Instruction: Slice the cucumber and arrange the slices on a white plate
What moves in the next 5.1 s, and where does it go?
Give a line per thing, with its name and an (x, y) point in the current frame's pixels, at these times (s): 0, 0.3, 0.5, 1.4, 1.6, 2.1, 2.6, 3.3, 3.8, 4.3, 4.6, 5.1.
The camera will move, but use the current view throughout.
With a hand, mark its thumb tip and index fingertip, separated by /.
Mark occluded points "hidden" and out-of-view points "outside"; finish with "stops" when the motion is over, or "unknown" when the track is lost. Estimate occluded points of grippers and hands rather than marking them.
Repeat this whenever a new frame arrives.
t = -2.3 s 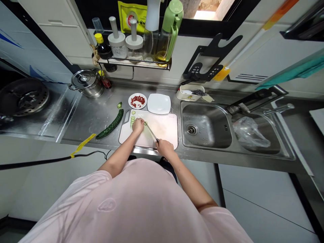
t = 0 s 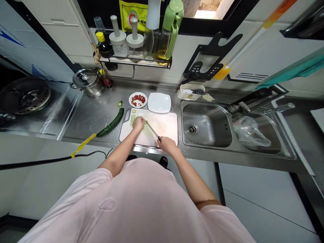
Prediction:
black-handled kitchen knife: (155, 133) (156, 135) (156, 135) (164, 133) (165, 133) (167, 133) (166, 133) (167, 133) (167, 133) (166, 133) (165, 131) (157, 136)
cucumber slice: (146, 122) (146, 122) (146, 122) (146, 122) (146, 122) (133, 127) stops
cucumber slice: (134, 111) (134, 111) (134, 111) (134, 111) (134, 111) (134, 111) (134, 111) (134, 111) (134, 111) (142, 117) (147, 121) (146, 122)
left hand: (143, 121)/(144, 121) (142, 121)/(144, 120) (142, 121)/(144, 120) (145, 122)/(145, 121) (146, 123)/(145, 122) (133, 127)/(132, 125) (130, 127)/(130, 126) (133, 115)/(131, 112) (134, 112)/(133, 111) unknown
right hand: (159, 140)/(160, 142) (159, 142)/(161, 144) (160, 143)/(162, 145) (165, 142)/(167, 145) (166, 142)/(168, 145) (168, 141)/(170, 144) (168, 140)/(170, 144) (168, 141)/(170, 144) (168, 141)/(170, 144) (168, 140)/(170, 144) (166, 140)/(168, 143) (160, 144)/(162, 146)

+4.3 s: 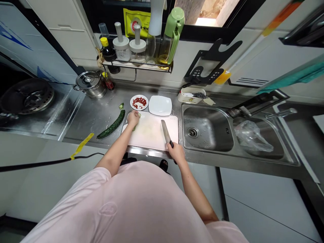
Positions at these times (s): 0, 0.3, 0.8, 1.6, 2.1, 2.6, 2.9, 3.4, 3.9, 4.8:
black-handled kitchen knife: (167, 136) (166, 133) (157, 139) (157, 138) (157, 137) stops
cucumber slice: (143, 119) (148, 123) stops
right hand: (168, 143)/(170, 146) (167, 143)/(168, 146) (160, 146)/(163, 149) (161, 146)/(163, 148) (160, 144)/(163, 147) stops

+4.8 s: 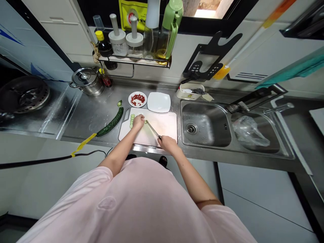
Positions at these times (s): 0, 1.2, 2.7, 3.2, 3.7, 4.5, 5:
black-handled kitchen knife: (155, 132) (156, 136) (157, 137) (169, 134) (173, 130) stops
cucumber slice: (146, 122) (146, 121) (132, 128) stops
left hand: (143, 120)/(144, 118) (142, 120)/(145, 118) (131, 128)/(131, 127) (130, 128)/(130, 127) (140, 121)/(140, 119) (148, 111)/(146, 110) (150, 110)/(149, 110)
right hand: (158, 139)/(161, 142) (160, 142)/(162, 144) (160, 143)/(163, 147) (170, 139)/(170, 144) (174, 133)/(174, 139) (173, 124)/(178, 128) unknown

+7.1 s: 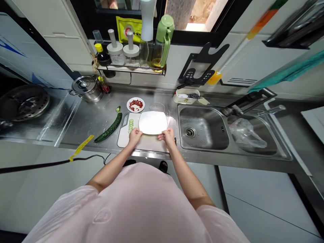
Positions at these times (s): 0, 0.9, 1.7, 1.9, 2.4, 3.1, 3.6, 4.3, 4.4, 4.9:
white square plate: (153, 123) (150, 129) stops
cucumber slice: (130, 132) (130, 132) (130, 132) (130, 132) (130, 132) (130, 132) (131, 132) (131, 130) (135, 129) (146, 127)
left hand: (141, 132)/(140, 134) (139, 139)/(138, 139) (138, 139)/(138, 140) (138, 139)/(138, 140) (138, 139)/(137, 141) (131, 135)/(128, 135) (131, 134)/(128, 134) (132, 131)/(130, 132) (134, 130)/(132, 130) (145, 127)/(143, 125)
right hand: (162, 131)/(167, 130) (159, 140)/(163, 139) (159, 141)/(162, 139) (159, 141)/(162, 140) (159, 141)/(162, 139) (159, 141)/(162, 140) (159, 141)/(162, 140) (160, 141)/(162, 139) (162, 139)/(164, 138) (153, 126)/(151, 124)

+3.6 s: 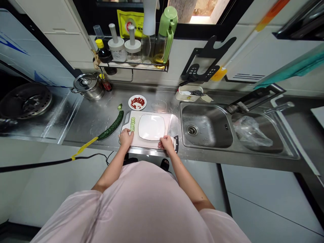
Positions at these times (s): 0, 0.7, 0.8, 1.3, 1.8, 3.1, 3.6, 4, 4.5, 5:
cucumber slice: (132, 130) (133, 128) (136, 127) (147, 125) (150, 123) (151, 119) stops
left hand: (132, 132)/(130, 132) (134, 129)/(132, 130) (136, 128)/(134, 128) (146, 125)/(145, 123) (149, 123)/(147, 120) (152, 119)/(150, 119) (151, 119)/(150, 116) stops
right hand: (161, 139)/(164, 138) (162, 139)/(164, 137) (164, 137)/(165, 136) (154, 124)/(153, 122) (153, 122)/(152, 123) (153, 121)/(152, 121) (153, 120)/(152, 120) stops

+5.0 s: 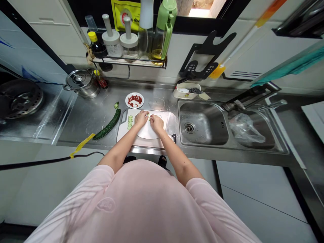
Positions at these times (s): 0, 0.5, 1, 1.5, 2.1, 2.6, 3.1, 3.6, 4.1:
left hand: (148, 117)/(149, 113) (148, 116)/(150, 114) (148, 116)/(149, 114) (148, 116)/(149, 113) (148, 116)/(149, 114) (148, 116)/(149, 114) (147, 116)/(149, 113) (144, 116)/(144, 113) (135, 125)/(135, 122)

